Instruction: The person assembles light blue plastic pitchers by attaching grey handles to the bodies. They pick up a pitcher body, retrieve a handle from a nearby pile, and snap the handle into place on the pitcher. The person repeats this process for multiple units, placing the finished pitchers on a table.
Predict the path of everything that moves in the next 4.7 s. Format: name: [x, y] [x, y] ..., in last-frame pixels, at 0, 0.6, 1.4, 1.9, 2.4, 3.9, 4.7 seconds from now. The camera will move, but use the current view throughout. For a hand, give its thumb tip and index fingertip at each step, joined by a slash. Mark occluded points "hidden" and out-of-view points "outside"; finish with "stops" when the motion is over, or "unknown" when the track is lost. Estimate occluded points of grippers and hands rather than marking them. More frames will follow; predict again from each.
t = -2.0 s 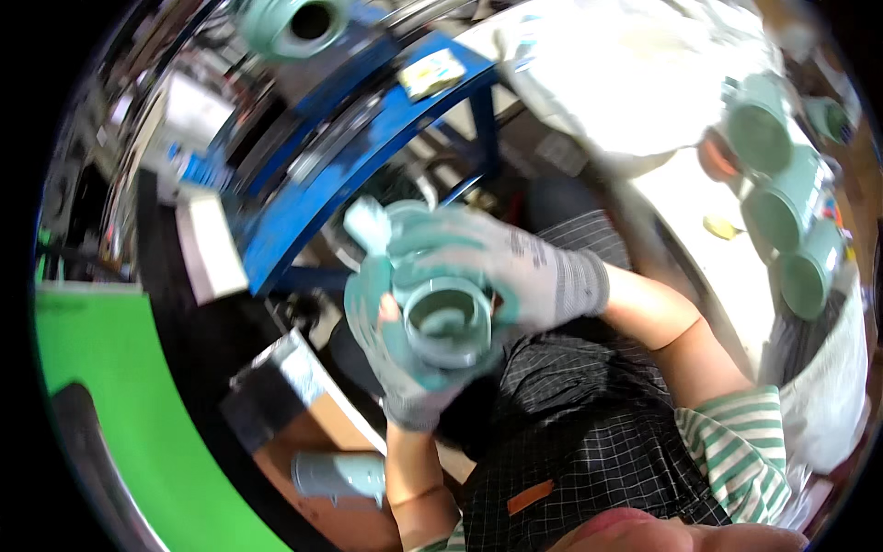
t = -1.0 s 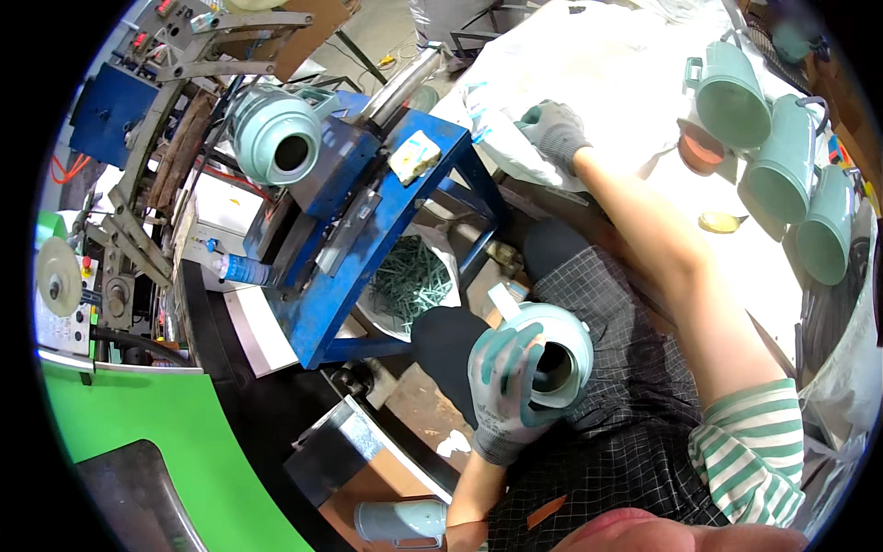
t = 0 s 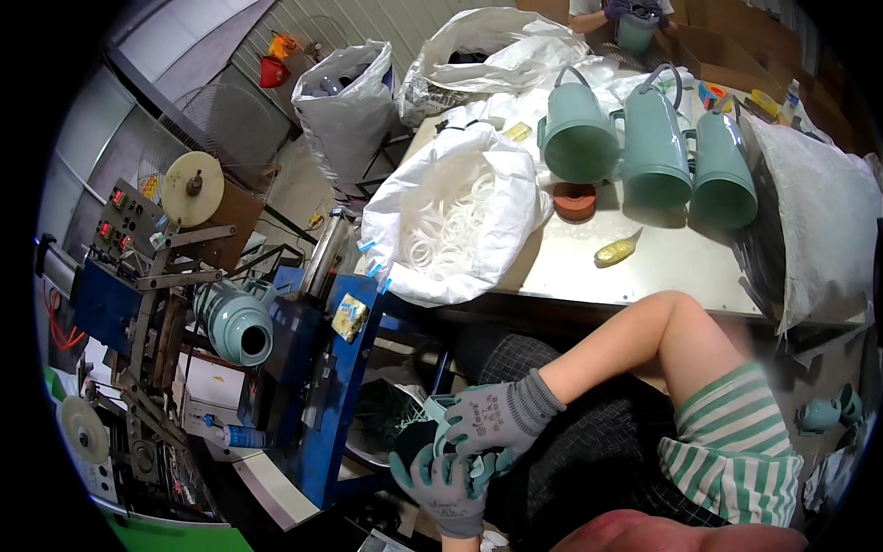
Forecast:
light blue plastic pitcher: [469, 448] [471, 432] [468, 418] [557, 348] [597, 338] [571, 348] [424, 305]
small blue and white sticker: [385, 286] [385, 286] [385, 286] [385, 286] [394, 301] [566, 427] hidden
left hand: [484, 458]/[456, 455] [455, 465]/[432, 455] [457, 442]/[443, 435] [396, 292]/[388, 288] [400, 300]/[390, 301] [539, 441]/[522, 423] [310, 354]/[270, 337]
right hand: [498, 470]/[467, 453] [477, 469]/[464, 457] [488, 463]/[471, 450] [599, 220]/[582, 216] [613, 205]/[588, 207] [569, 201]/[549, 202] [570, 281]/[542, 277]

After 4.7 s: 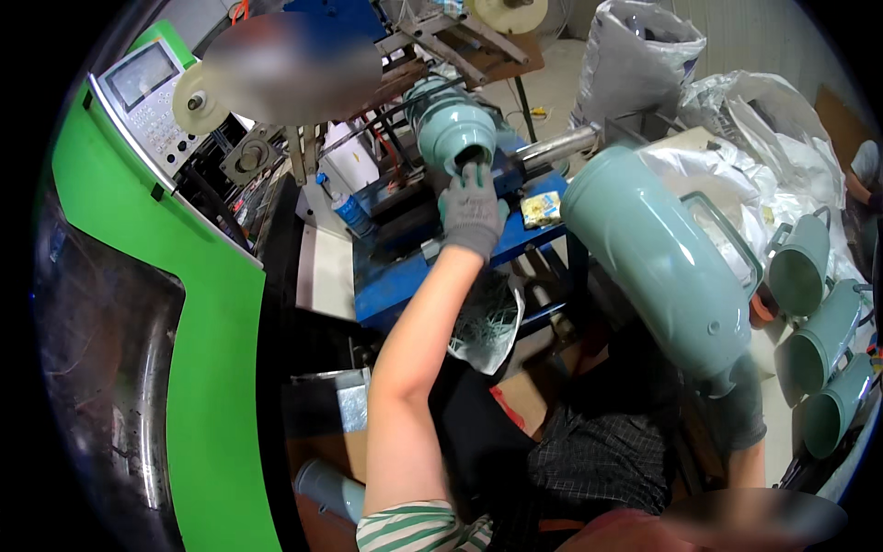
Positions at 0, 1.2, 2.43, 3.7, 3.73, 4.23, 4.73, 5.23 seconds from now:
light blue plastic pitcher: [662, 269] [462, 122] stops
light blue plastic pitcher: [451, 127] [543, 415] [637, 417] [633, 411] [633, 411] [620, 404] [628, 418] [603, 410]
light blue plastic pitcher: [836, 404] [836, 404] [870, 318] [875, 329] stops
grey curved handle: hidden hidden hidden [748, 252] [718, 254] [495, 269] [592, 291] [716, 450]
left hand: [502, 204]/[483, 162] [524, 457]/[532, 452] [590, 441]/[590, 421] [561, 355]/[540, 291] [548, 347]/[524, 283] [462, 330]/[451, 306] [570, 315]/[575, 335] [620, 424]/[634, 404]
right hand: [737, 358]/[717, 334] [505, 111]/[463, 118] [856, 348]/[855, 351] [770, 360]/[763, 346] [751, 357]/[741, 344] [574, 465]/[577, 385] [647, 445]/[685, 358] [629, 446]/[650, 381]

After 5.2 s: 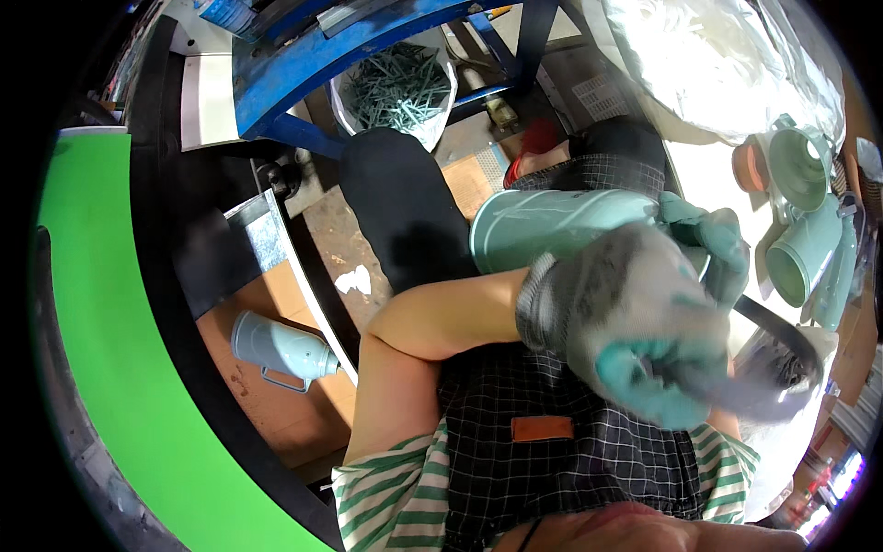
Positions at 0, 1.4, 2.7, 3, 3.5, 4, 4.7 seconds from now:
light blue plastic pitcher: [573, 232] [574, 198] [837, 213] stops
light blue plastic pitcher: [283, 348] hidden hidden [420, 109] [607, 245] [526, 237] [422, 147]
grey curved handle: [786, 386] [434, 9] hidden hidden hidden hidden hidden
left hand: [651, 291]/[671, 261] [424, 157]/[333, 53] [290, 210]/[276, 210] [314, 244]/[310, 187] [556, 261]/[561, 225] [524, 264]/[522, 232] [489, 217]/[430, 148]
right hand: [625, 300]/[667, 218] [705, 222]/[680, 196] [522, 217]/[551, 154] [447, 229]/[439, 165] [556, 288]/[594, 211] [501, 240]/[525, 187] [450, 212]/[437, 120]

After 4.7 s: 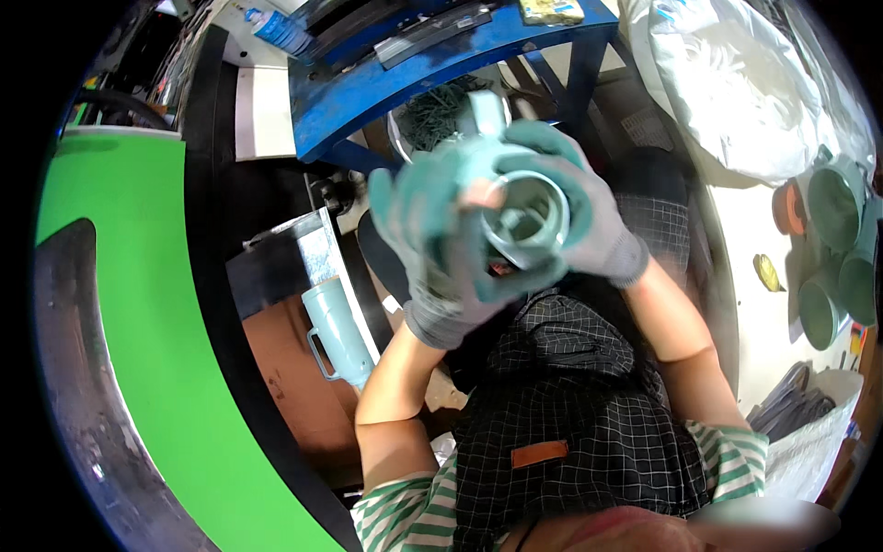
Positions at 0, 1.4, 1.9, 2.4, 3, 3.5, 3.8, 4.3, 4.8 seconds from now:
light blue plastic pitcher: [504, 200] [758, 305] [690, 293] [695, 245] [690, 255] [727, 291] [740, 298] [699, 308] [697, 308]
small blue and white sticker: [683, 21] [683, 21] [683, 21] [683, 21] [683, 21] [683, 21] [671, 25] [627, 267] [624, 301]
white plastic ring: hidden [659, 116] [557, 268] hidden hidden hidden hidden hidden hidden
left hand: [551, 261]/[506, 197] [612, 280]/[604, 221] [580, 277]/[559, 248] [588, 274]/[580, 220] [563, 257]/[582, 242] [636, 18]/[624, 9] [657, 22]/[637, 8] [616, 250]/[621, 243] [619, 290]/[618, 284]
right hand: [515, 253]/[510, 165] [667, 172]/[672, 143] [579, 305]/[576, 253] [579, 294]/[581, 269] [594, 301]/[585, 284] [835, 297]/[823, 250] [836, 290]/[827, 259] [818, 270]/[795, 230] [813, 263]/[786, 224]

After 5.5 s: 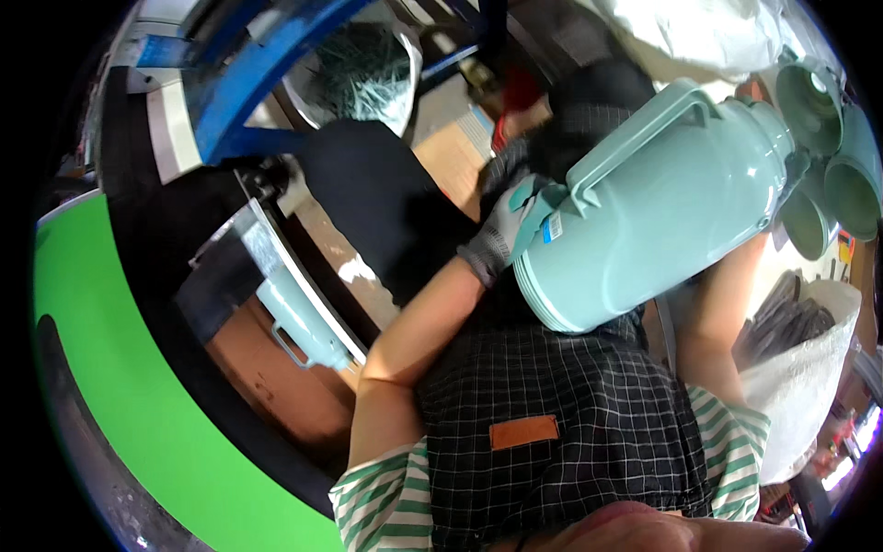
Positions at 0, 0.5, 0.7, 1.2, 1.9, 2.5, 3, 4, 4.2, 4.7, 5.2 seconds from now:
light blue plastic pitcher: hidden hidden hidden [311, 59] [451, 247] [576, 250] [577, 231] [601, 221] [600, 225] [591, 230] [615, 219]
light blue plastic pitcher: [655, 214] [566, 120] [574, 81] hidden hidden hidden hidden hidden hidden hidden hidden
grey curved handle: hidden hidden hidden hidden hidden hidden hidden [834, 270] [875, 268] [439, 0] outside
small blue and white sticker: [552, 228] [464, 6] hidden hidden hidden hidden hidden hidden hidden hidden hidden
left hand: [539, 205]/[552, 194] [355, 74]/[368, 44] unknown
right hand: [795, 163]/[754, 116] [687, 243]/[688, 127] [711, 246]/[678, 166] unknown

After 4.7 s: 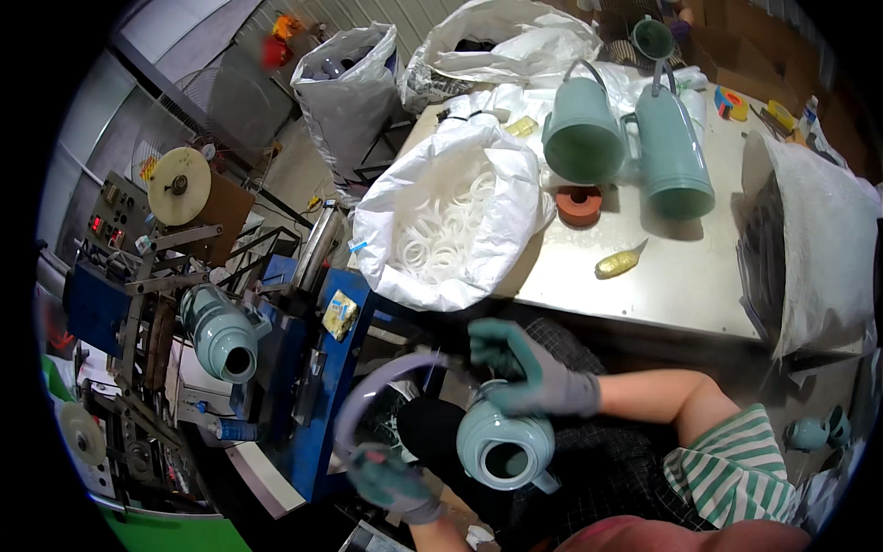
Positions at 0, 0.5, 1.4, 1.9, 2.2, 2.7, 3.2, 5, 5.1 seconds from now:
light blue plastic pitcher: [505, 439] [514, 421] [474, 462] [465, 472] [477, 479] [484, 479] [442, 446] [529, 291] [529, 291]
light blue plastic pitcher: outside outside outside outside outside outside hidden [444, 477] [445, 472]
grey curved handle: [366, 389] [361, 339] [528, 460] [393, 399] [402, 404] [395, 401] [303, 482] hidden hidden
left hand: [377, 454]/[377, 449] [412, 422]/[412, 417] [499, 501]/[489, 477] [448, 491]/[424, 474] [500, 506]/[471, 487] [510, 498]/[475, 480] [414, 489]/[360, 480] [430, 477]/[417, 450] [434, 467]/[423, 441]
right hand: [493, 414]/[467, 345] [578, 450]/[529, 372] [537, 462]/[496, 403] [461, 402]/[432, 381] [469, 418]/[440, 392] [459, 412]/[444, 380] [531, 343]/[513, 344] [508, 433]/[491, 498] [517, 425]/[500, 495]

